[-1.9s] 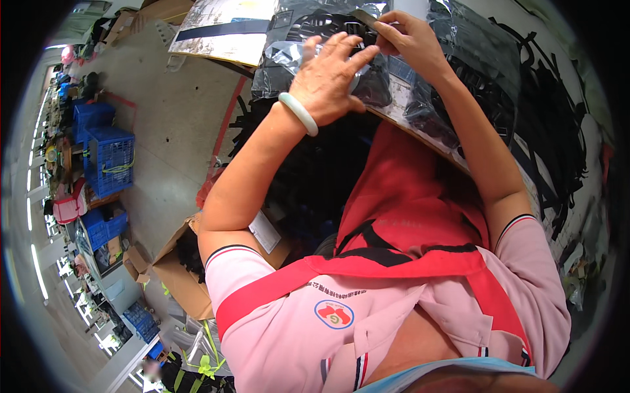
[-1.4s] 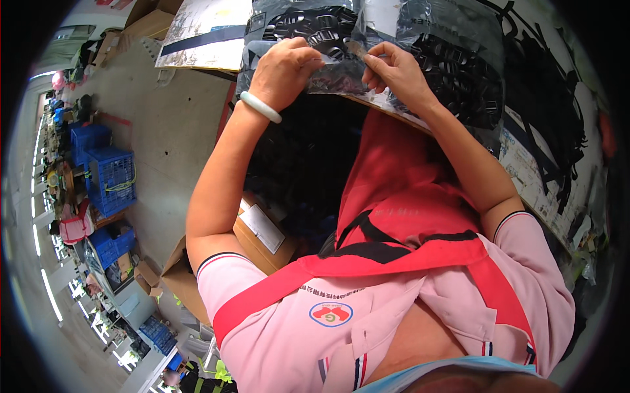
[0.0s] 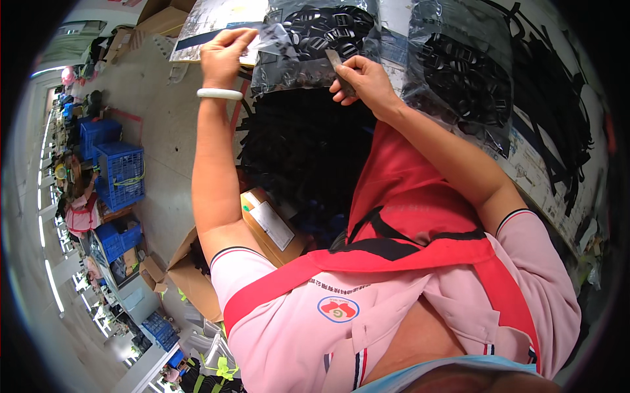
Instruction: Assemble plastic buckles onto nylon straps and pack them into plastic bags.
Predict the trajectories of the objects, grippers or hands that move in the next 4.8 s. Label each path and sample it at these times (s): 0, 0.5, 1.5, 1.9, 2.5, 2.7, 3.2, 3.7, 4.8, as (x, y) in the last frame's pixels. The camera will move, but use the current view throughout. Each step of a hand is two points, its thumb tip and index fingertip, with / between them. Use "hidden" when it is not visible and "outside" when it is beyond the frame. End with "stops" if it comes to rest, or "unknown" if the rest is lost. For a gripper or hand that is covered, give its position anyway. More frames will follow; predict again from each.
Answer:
smaller plastic bag of black buckles: (320, 37) (316, 30) (333, 35) (322, 41) (325, 39) (322, 38) (327, 37) (329, 36) (323, 29)
flat metal blade: (338, 67) (310, 43) (263, 11) (283, 12) (282, 9) (252, 28) (265, 25) (287, 24) (302, 19)
clear plastic scrap: (273, 41) (269, 20) hidden hidden hidden hidden hidden hidden hidden
left hand: (255, 34)/(253, 31) (257, 3)/(255, 2) (270, 64)/(262, 57) (263, 70)/(254, 66) (272, 55)/(258, 46) (265, 41)/(261, 36) (274, 50)/(266, 46) (274, 48)/(269, 45) (267, 14)/(274, 25)
right hand: (338, 66)/(337, 72) (313, 76)/(312, 75) (266, 15)/(270, 19) (281, 20)/(284, 21) (281, 16)/(283, 17) (264, 31)/(267, 29) (273, 29)/(276, 25) (279, 16)/(286, 17) (303, 19)/(306, 16)

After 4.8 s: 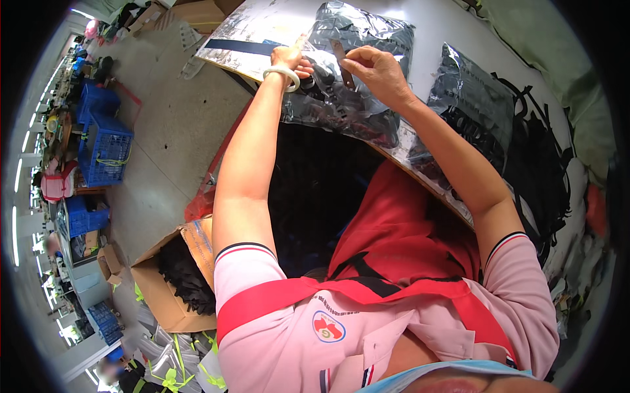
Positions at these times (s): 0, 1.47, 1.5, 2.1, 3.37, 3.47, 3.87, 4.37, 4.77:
flat metal blade: (343, 63) (439, 90) (442, 91) (522, 180) hidden hidden hidden hidden hidden
left hand: (305, 45)/(308, 58) (176, 94)/(171, 88) (203, 91)/(197, 83) (413, 180)/(416, 174) (384, 196)/(378, 191) (375, 188)/(374, 183) (414, 206)/(415, 204) (380, 162)/(374, 150) (310, 119)/(312, 115)
right hand: (344, 63)/(346, 61) (440, 93)/(435, 93) (444, 98)/(440, 99) (520, 193)/(516, 188) (555, 302)/(555, 301) (558, 297)/(559, 296) (559, 252)/(562, 247) (497, 202)/(505, 187) (421, 88)/(418, 76)

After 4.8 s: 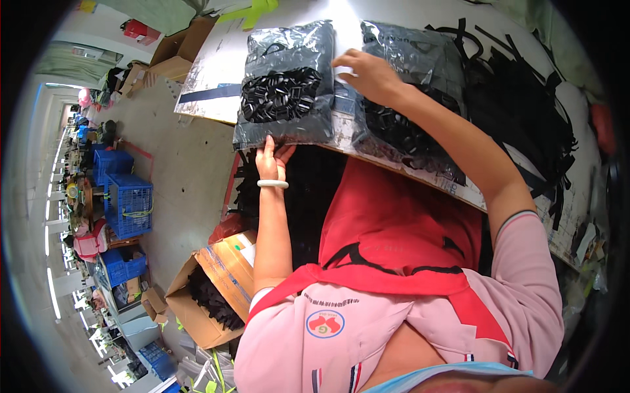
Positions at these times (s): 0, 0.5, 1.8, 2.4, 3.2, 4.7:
smaller plastic bag of black buckles: (285, 90) (280, 77) (293, 63) stops
larger plastic bag of black buckles: (411, 98) (411, 98) (408, 104) (401, 144) stops
handful of black plastic buckles: hidden hidden hidden hidden (419, 140) (426, 203)
left hand: (266, 138)/(270, 134) (263, 119)/(266, 118) (348, 102)/(348, 91) (407, 101)/(399, 84) (413, 116)/(425, 119) (428, 193)/(431, 198)
right hand: (342, 76)/(336, 66) (310, 49)/(307, 49) (446, 144)/(453, 130) unknown

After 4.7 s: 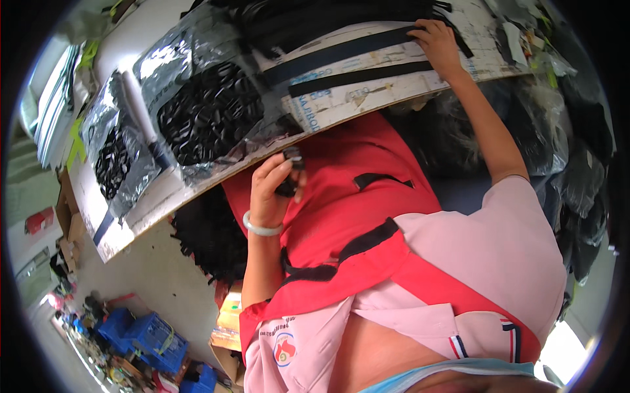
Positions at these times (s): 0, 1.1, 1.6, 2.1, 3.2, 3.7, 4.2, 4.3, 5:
handful of black plastic buckles: (289, 172) (272, 162) (274, 181) (263, 186) (245, 262) (256, 219) (283, 200) (282, 198) (272, 180)
black nylon strap: hidden (316, 164) (282, 167) (284, 173) (239, 236) hidden hidden hidden hidden
black nylon strap: (359, 77) (359, 77) (359, 77) (359, 77) (359, 77) (359, 77) (359, 77) (372, 75) (314, 171)
left hand: (283, 162)/(291, 163) (268, 162)/(270, 151) (266, 164)/(270, 157) (272, 173)/(266, 168) (234, 257)/(232, 249) (241, 213)/(239, 199) (276, 192)/(288, 200) (274, 185)/(288, 189) (281, 177)/(279, 170)
right hand: (421, 38)/(409, 28) (278, 148)/(276, 150) (291, 177)/(286, 172) (286, 165)/(289, 162) (265, 170)/(272, 173) (260, 210)/(261, 207) (297, 151)/(285, 149) (307, 103)/(300, 92) (291, 168)/(296, 171)

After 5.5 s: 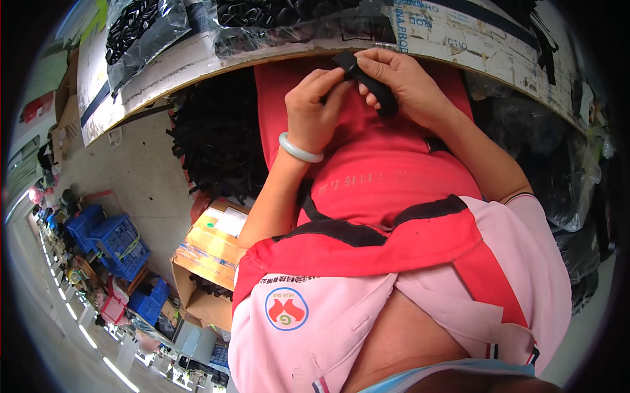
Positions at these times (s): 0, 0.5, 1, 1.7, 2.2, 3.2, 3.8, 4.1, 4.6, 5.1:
handful of black plastic buckles: (335, 84) (331, 88) (335, 107) (213, 156) (260, 117) hidden (272, 100) (271, 103) (260, 111) (267, 99)
black nylon strap: (374, 86) (352, 78) (351, 100) hidden hidden hidden hidden hidden hidden hidden
pile of black nylon straps: (512, 14) (512, 14) (512, 14) outside outside outside outside outside outside outside
left hand: (345, 83)/(344, 71) (337, 70)/(340, 67) (336, 96)/(341, 88) (210, 135)/(208, 129) (262, 95)/(264, 88) (276, 85)/(278, 90) (272, 79)/(278, 81) (270, 81)/(276, 76) (251, 90)/(256, 82) (257, 91)/(259, 76)
right hand: (366, 59)/(358, 66) (366, 83)/(376, 90) (353, 77)/(357, 91) unknown

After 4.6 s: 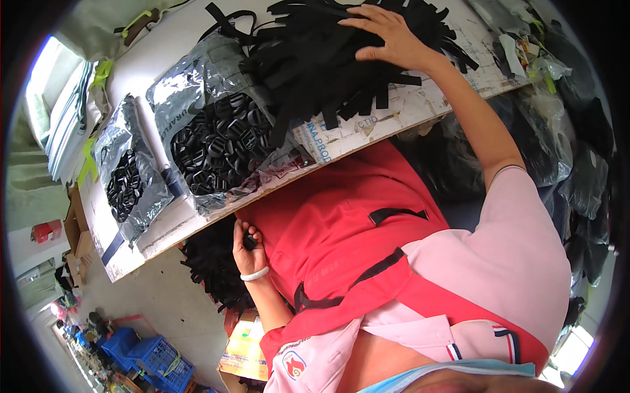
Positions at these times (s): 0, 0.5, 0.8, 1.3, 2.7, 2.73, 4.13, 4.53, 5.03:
handful of black plastic buckles: (250, 241) (250, 231) (263, 230) (279, 212) (279, 226) (280, 226) (275, 227) (276, 245) (220, 291)
black nylon strap: hidden hidden hidden (328, 220) (287, 207) (288, 207) (287, 213) (293, 232) hidden
pile of black nylon straps: (345, 57) (347, 81) (355, 109) stops
left hand: (237, 226)/(238, 218) (241, 229)/(238, 214) (264, 226)/(262, 213) (271, 210)/(278, 199) (265, 216)/(278, 212) (263, 215)/(277, 212) (271, 216)/(275, 208) (283, 231)/(281, 225) (215, 290)/(209, 281)
right hand: (360, 61)/(345, 27) (344, 81)/(340, 62) (325, 75)/(318, 65) (306, 199)/(305, 201) (295, 206)/(293, 203) (295, 206)/(294, 204) (293, 212)/(303, 212) (287, 217)/(294, 222) (239, 127)/(234, 122)

